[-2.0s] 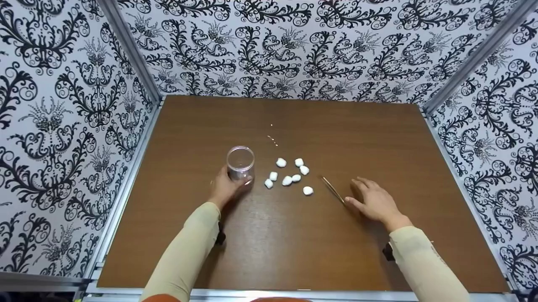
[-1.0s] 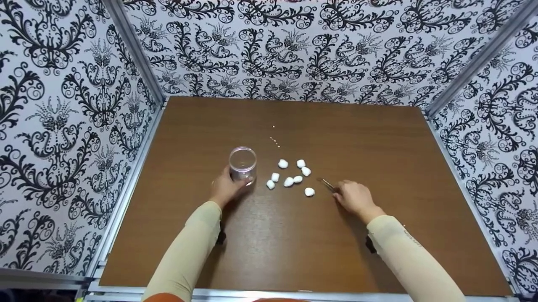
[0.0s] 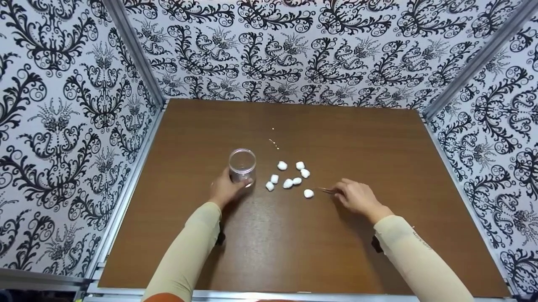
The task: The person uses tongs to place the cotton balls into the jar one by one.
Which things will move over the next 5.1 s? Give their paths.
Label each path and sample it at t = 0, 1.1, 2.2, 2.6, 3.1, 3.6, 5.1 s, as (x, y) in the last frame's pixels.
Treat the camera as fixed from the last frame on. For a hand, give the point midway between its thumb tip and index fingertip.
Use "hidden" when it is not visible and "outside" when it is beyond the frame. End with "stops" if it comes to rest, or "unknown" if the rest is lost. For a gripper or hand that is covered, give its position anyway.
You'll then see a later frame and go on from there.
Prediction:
metal tweezers: (330, 190) (323, 191) (322, 190) (322, 192) (322, 191) (321, 181) (261, 155)
white cotton ball: (308, 194) (308, 194) (309, 193) (308, 193) (309, 193) (307, 185) (245, 159)
right hand: (335, 195) (331, 196) (333, 195) (333, 197) (332, 195) (331, 184) (270, 156)

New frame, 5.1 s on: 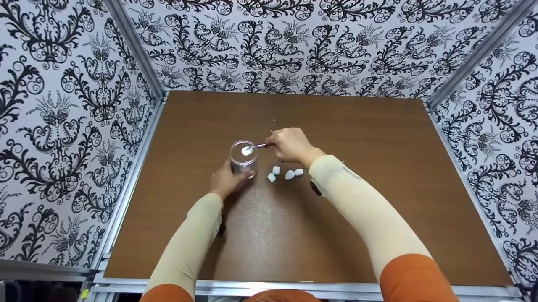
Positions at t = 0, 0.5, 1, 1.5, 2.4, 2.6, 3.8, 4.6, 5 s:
metal tweezers: (261, 146) (259, 147) (271, 146) (303, 151) (315, 169) (314, 170) (312, 171) (315, 163) (294, 145)
white cotton ball: (298, 172) (298, 172) (298, 172) (298, 172) (298, 172) (298, 172) (297, 174) (300, 166) (279, 149)
right hand: (271, 147) (268, 150) (280, 149) (309, 156) (322, 172) (321, 173) (318, 175) (324, 164) (304, 147)

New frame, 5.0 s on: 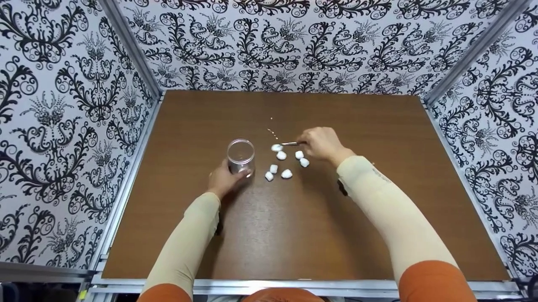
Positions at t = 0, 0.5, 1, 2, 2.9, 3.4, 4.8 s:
metal tweezers: (292, 143) (265, 142) (262, 146) (303, 158) (301, 168) (301, 170) (305, 164)
white cotton ball: (277, 148) (250, 147) (248, 153) hidden hidden hidden hidden
right hand: (301, 145) (275, 144) (271, 148) (312, 161) (310, 172) (309, 174) (315, 166)

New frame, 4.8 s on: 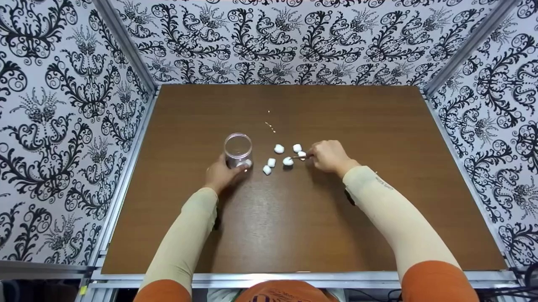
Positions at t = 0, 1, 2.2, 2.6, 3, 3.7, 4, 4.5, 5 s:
metal tweezers: (303, 157) (265, 133) (285, 135) (314, 142) (319, 147) stops
white cotton ball: (288, 161) (250, 139) hidden hidden hidden hidden hidden hidden hidden
right hand: (313, 159) (275, 134) (294, 137) (321, 145) (327, 150) (324, 155) (323, 156) (327, 155) (327, 151)

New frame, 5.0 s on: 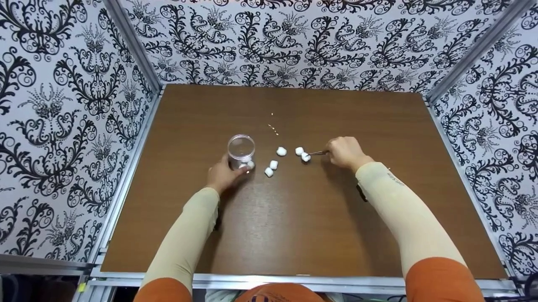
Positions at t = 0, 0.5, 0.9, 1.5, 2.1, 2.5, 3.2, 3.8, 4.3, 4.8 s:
metal tweezers: (319, 153) (314, 145) (299, 135) (264, 132) (260, 141) (260, 141) (305, 135) (317, 145) (312, 148) (312, 149)
white cotton ball: (305, 157) (299, 150) (285, 140) (250, 137) (247, 147) hidden hidden hidden hidden hidden
right hand: (329, 155) (323, 148) (309, 137) (276, 132) (272, 141) (271, 142) (313, 138) (327, 149) (322, 151) (323, 151)

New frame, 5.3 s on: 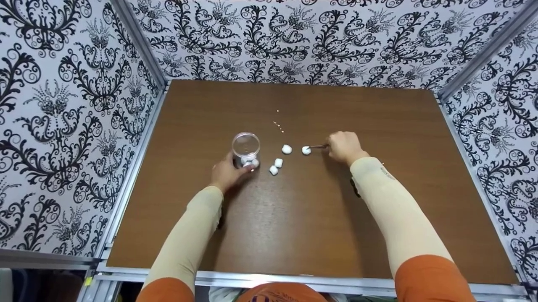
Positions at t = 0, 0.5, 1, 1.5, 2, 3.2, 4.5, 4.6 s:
metal tweezers: (319, 147) (321, 144) (309, 138) (291, 130) (268, 131) (267, 137) (305, 143) (304, 144)
white cotton ball: (306, 150) (306, 147) (295, 142) (277, 136) (253, 138) hidden hidden hidden
right hand: (330, 150) (331, 146) (320, 140) (303, 131) (279, 131) (279, 138) (313, 147) (313, 148)

